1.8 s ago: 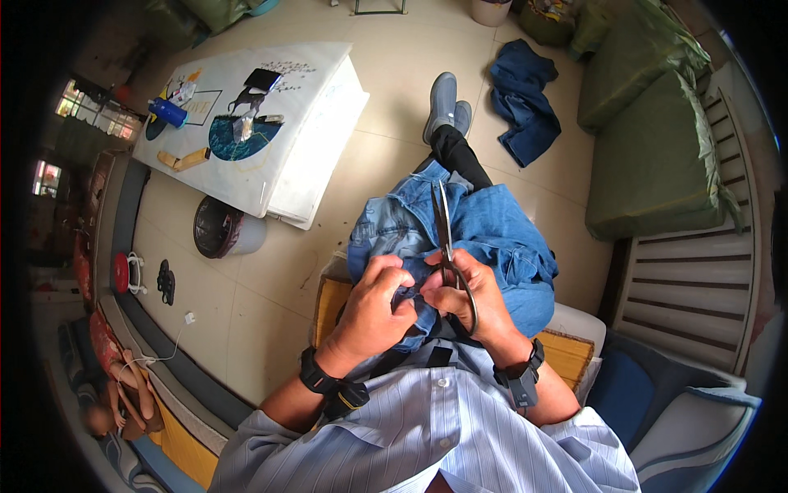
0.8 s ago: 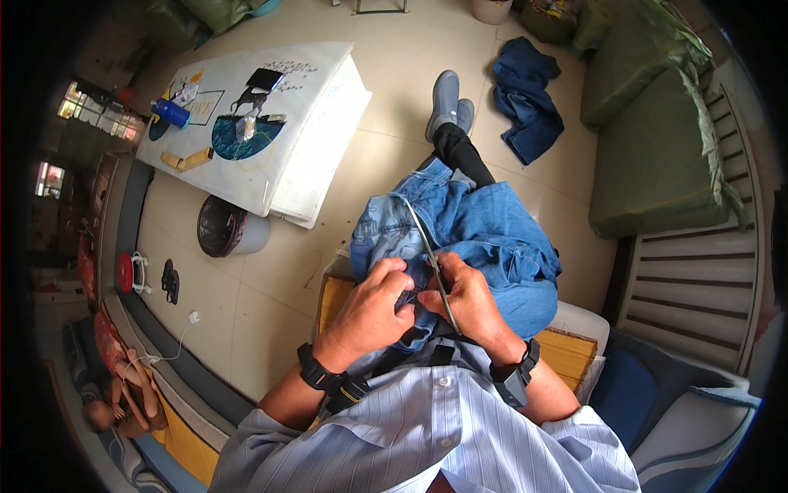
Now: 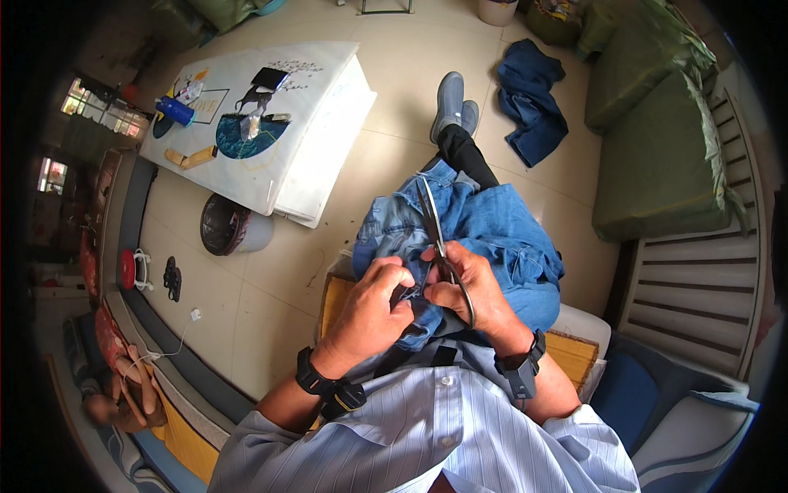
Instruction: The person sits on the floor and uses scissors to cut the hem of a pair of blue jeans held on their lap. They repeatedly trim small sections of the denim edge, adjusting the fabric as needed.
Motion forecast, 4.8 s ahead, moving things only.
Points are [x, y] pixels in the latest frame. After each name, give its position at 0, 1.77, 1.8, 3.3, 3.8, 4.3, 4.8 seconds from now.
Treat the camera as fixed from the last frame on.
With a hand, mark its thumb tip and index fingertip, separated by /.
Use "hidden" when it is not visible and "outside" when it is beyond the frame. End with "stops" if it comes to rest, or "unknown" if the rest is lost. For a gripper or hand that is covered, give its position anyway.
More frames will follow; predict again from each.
large metal scissors: [441, 255] [421, 289] [422, 288] [438, 293] [459, 265] [471, 262] [478, 273]
left hand: [403, 299]/[409, 280] [431, 294]/[424, 289] [430, 294]/[424, 289] [435, 298]/[434, 290] [446, 320]/[438, 286] [430, 312]/[440, 288] [442, 307]/[446, 289]
right hand: [428, 295]/[425, 260] [437, 302]/[425, 277] [437, 301]/[427, 277] [452, 310]/[440, 285] [453, 298]/[446, 271] [454, 300]/[450, 272] [461, 303]/[461, 272]

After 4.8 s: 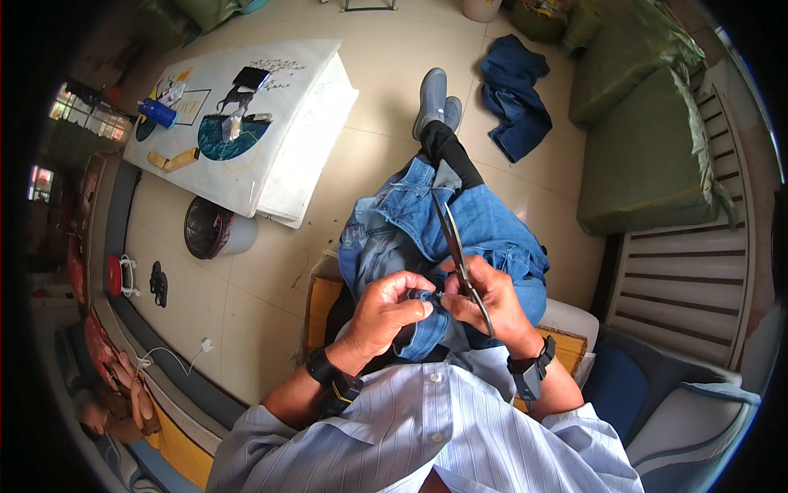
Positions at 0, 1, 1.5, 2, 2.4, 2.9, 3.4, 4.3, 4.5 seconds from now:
large metal scissors: [463, 272] [458, 303] stops
right hand: [447, 302]/[446, 271] [471, 321]/[471, 297] stops

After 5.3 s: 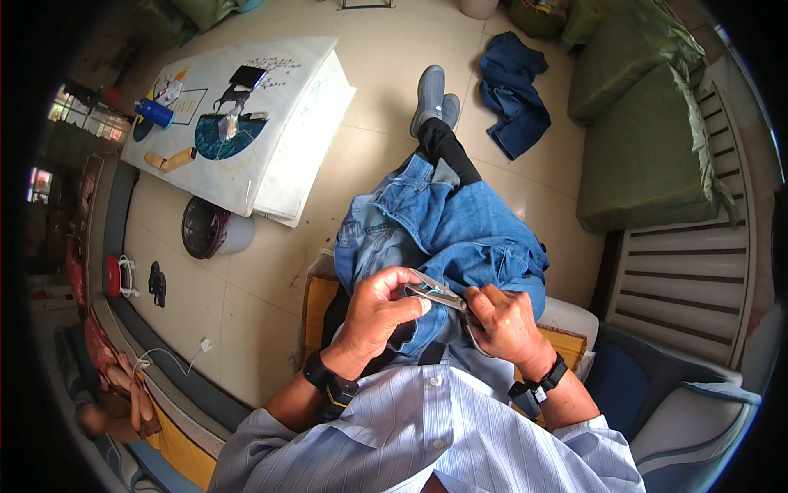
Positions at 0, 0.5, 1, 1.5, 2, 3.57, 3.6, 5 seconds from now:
large metal scissors: [457, 302] [457, 301] [475, 299] [479, 279] [459, 305] [494, 321] [495, 321] [502, 242]
light blue jeans: [440, 239] [441, 239] [441, 239] [437, 243] [440, 246] [439, 259] stops
left hand: [424, 304]/[424, 287] [424, 306]/[423, 286] [419, 305]/[419, 281] [407, 324]/[411, 305] [393, 297]/[395, 291] [428, 269]/[421, 266] [429, 266]/[421, 264] [353, 252]/[378, 240]
right hand: [473, 317]/[470, 295] [474, 317]/[469, 295] [474, 313]/[477, 294] [454, 308]/[462, 284] [440, 335]/[443, 304] [472, 354]/[473, 321] [471, 354]/[472, 321] [470, 270]/[482, 237]

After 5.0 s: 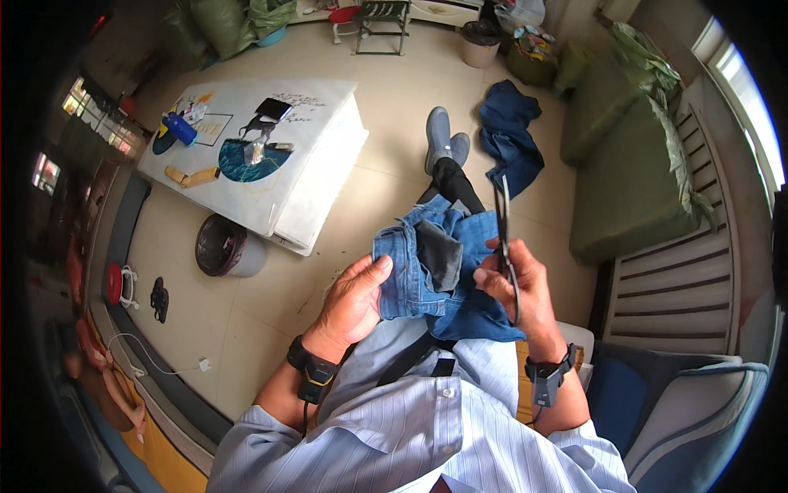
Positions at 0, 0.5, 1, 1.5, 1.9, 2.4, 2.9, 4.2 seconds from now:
large metal scissors: [504, 253] [466, 240] [479, 229] [490, 230] [512, 251] [454, 260] [450, 261] [461, 277]
left hand: [382, 259]/[403, 251] [387, 270]/[402, 259] [414, 305]/[415, 286] [407, 289]/[414, 257] [410, 292]/[415, 259] [399, 308]/[408, 276] [350, 295]/[349, 286] [399, 317]/[386, 316]
right hand: [478, 276]/[487, 250] [441, 270]/[446, 246] [460, 257]/[463, 231] [472, 247]/[477, 233] [484, 280]/[491, 254] [444, 294]/[439, 267] [436, 289]/[436, 271] [445, 304]/[447, 284]

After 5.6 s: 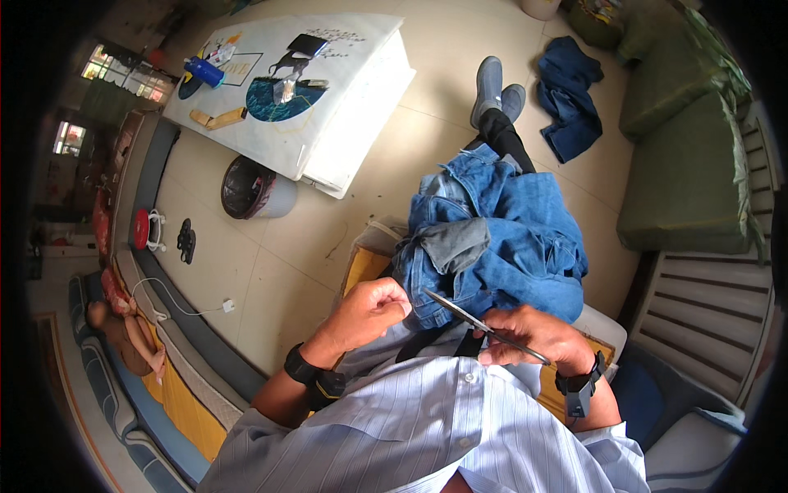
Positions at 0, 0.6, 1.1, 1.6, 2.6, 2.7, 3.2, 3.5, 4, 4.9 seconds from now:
large metal scissors: [485, 329] [493, 348] [488, 351] [480, 345] [474, 351] [475, 349] [478, 347] [474, 348] [470, 349] [468, 349]
right hand: [481, 365]/[481, 342] [491, 379]/[488, 368] [487, 381]/[484, 372] [479, 371]/[477, 369] [473, 374]/[474, 375] [474, 375]/[476, 373] [478, 374]/[482, 374] [474, 373]/[479, 373] [466, 376]/[472, 372] [460, 379]/[467, 369]

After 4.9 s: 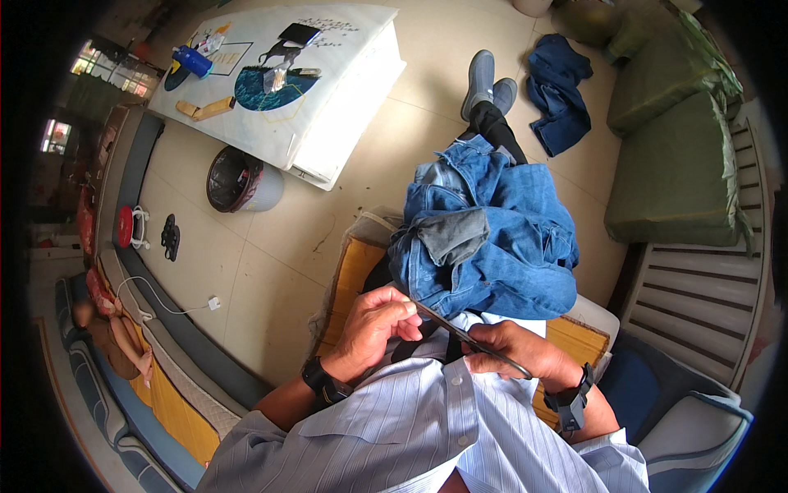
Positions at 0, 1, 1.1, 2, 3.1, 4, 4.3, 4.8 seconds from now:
large metal scissors: [468, 339] [468, 340] [468, 340] [499, 312] [489, 299] [503, 295] stops
light blue jeans: [484, 233] [484, 233] [484, 233] [484, 233] [490, 230] [498, 222] stops
left hand: [408, 305]/[409, 310] [409, 306]/[411, 311] [409, 307]/[411, 311] [417, 297]/[412, 304] [425, 277]/[441, 256] [447, 267]/[451, 237] stops
right hand: [463, 369]/[468, 360] [463, 368]/[470, 355] [463, 369]/[470, 356] [485, 349]/[485, 326] [483, 327]/[492, 304] [516, 311]/[522, 284] stops

